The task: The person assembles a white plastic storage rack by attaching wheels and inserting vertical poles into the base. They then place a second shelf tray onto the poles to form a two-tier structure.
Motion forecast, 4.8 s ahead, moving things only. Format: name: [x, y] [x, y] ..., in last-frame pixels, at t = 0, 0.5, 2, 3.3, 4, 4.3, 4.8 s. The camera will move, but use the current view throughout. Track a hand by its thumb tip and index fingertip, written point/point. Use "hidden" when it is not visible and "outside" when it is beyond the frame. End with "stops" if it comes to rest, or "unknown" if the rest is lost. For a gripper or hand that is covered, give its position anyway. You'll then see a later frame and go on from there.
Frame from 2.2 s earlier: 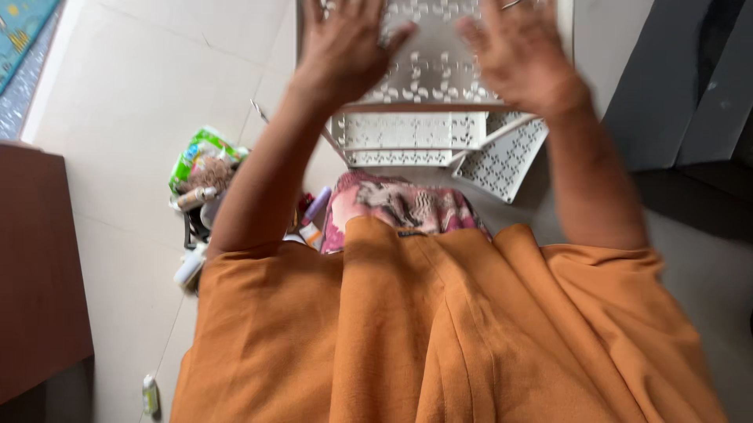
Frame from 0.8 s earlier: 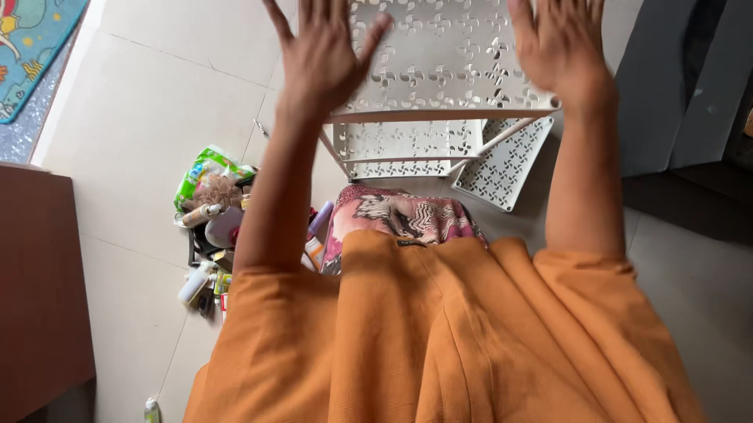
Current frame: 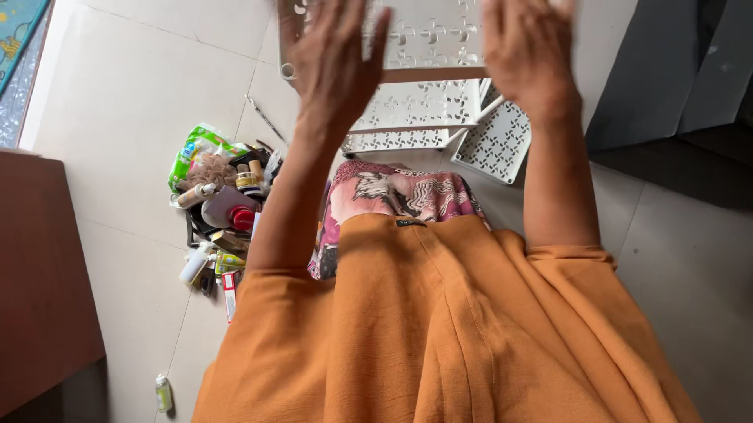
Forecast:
white plastic storage rack: [412, 65] [415, 71] [404, 90] [415, 64] [397, 47] [392, 49] [400, 47]
left hand: [386, 17]/outside [295, 48]/[284, 7] [272, 67]/[287, 82] [380, 80]/[379, 108] [403, 108]/[377, 80] [352, 78]/[357, 75] [296, 45]/[316, 67]
right hand: [497, 5]/[497, 17] [468, 81]/[485, 55] [520, 90]/[498, 115] [461, 56]/[467, 79] [383, 110]/[385, 89] [481, 20]/[502, 4] outside/[509, 24]

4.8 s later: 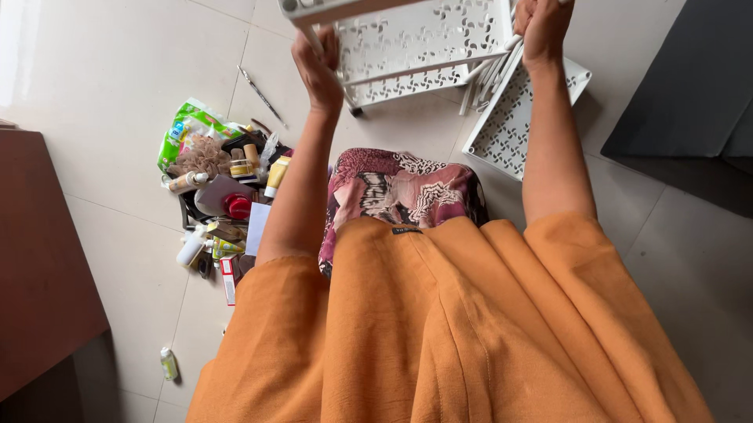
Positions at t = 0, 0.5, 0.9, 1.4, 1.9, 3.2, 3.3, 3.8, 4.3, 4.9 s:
white plastic storage rack: [418, 41] [441, 27] [437, 42] [397, 41] [382, 30] outside outside [364, 53] [358, 33] [343, 10]
white plastic pole: hidden hidden hidden hidden hidden [489, 45] [486, 45] [502, 47] [517, 20] outside
left hand: [301, 38]/[323, 61] [301, 7]/[327, 22] [304, 24]/[323, 49] [287, 29]/[299, 25] [314, 68]/[270, 71] [428, 98]/[429, 79] [433, 100]/[435, 79] [449, 69]/[448, 60] [452, 52]/[447, 31] [444, 75]/[438, 56]
right hand: outside/[542, 18] [527, 37]/[515, 67] [523, 53]/[527, 81] [499, 41]/[483, 69] [467, 75]/[480, 66] [473, 96]/[478, 95] [466, 96]/[470, 98] [494, 55]/[494, 64] outside/[565, 10] [507, 3]/outside

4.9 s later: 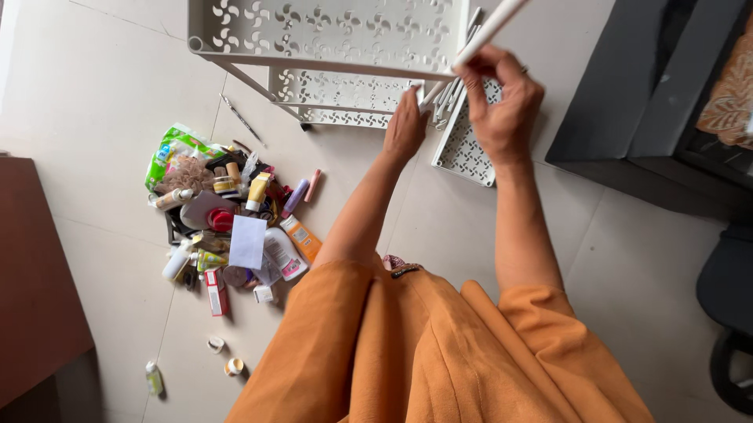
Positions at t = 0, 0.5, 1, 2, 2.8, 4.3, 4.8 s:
white plastic storage rack: [335, 53] [375, 48] [368, 36] outside outside outside outside
white plastic pole: [492, 26] [530, 72] [527, 88] outside outside hidden hidden
left hand: [428, 107]/[422, 91] [460, 96]/[465, 79] [451, 99]/[453, 94] [437, 3]/outside [441, 14]/[441, 8] outside outside
right hand: [456, 63]/[466, 51] [479, 82]/[488, 72] [471, 79]/[475, 75] outside outside [455, 103]/[458, 100] [474, 95]/[461, 104]

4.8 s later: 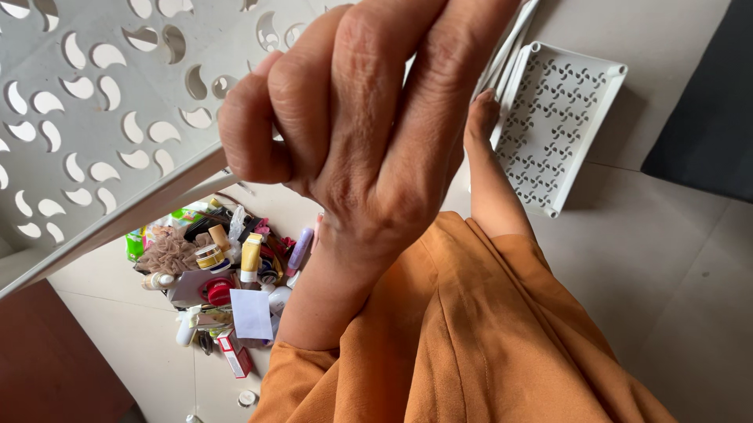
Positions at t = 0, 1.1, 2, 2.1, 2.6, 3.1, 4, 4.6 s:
white plastic storage rack: [153, 112] [359, 275] [416, 225] [402, 229] [380, 242] [333, 239] [365, 309] [382, 328]
white plastic pole: [508, 47] [578, 223] [542, 256] [641, 290] [543, 290] [495, 341] outside outside
left hand: [418, 89]/outside [299, 344]/[277, 335] [360, 310]/[353, 295] [337, 305]/[337, 290] [364, 311]/[362, 308] [377, 294]/[371, 282] [436, 370]/[435, 361] [428, 370]/[426, 358]
right hand: [492, 87]/[474, 96] [535, 327]/[536, 312] [457, 317]/[464, 302] [435, 340]/[444, 326] [395, 338]/[398, 321] [387, 338]/[387, 328] outside outside

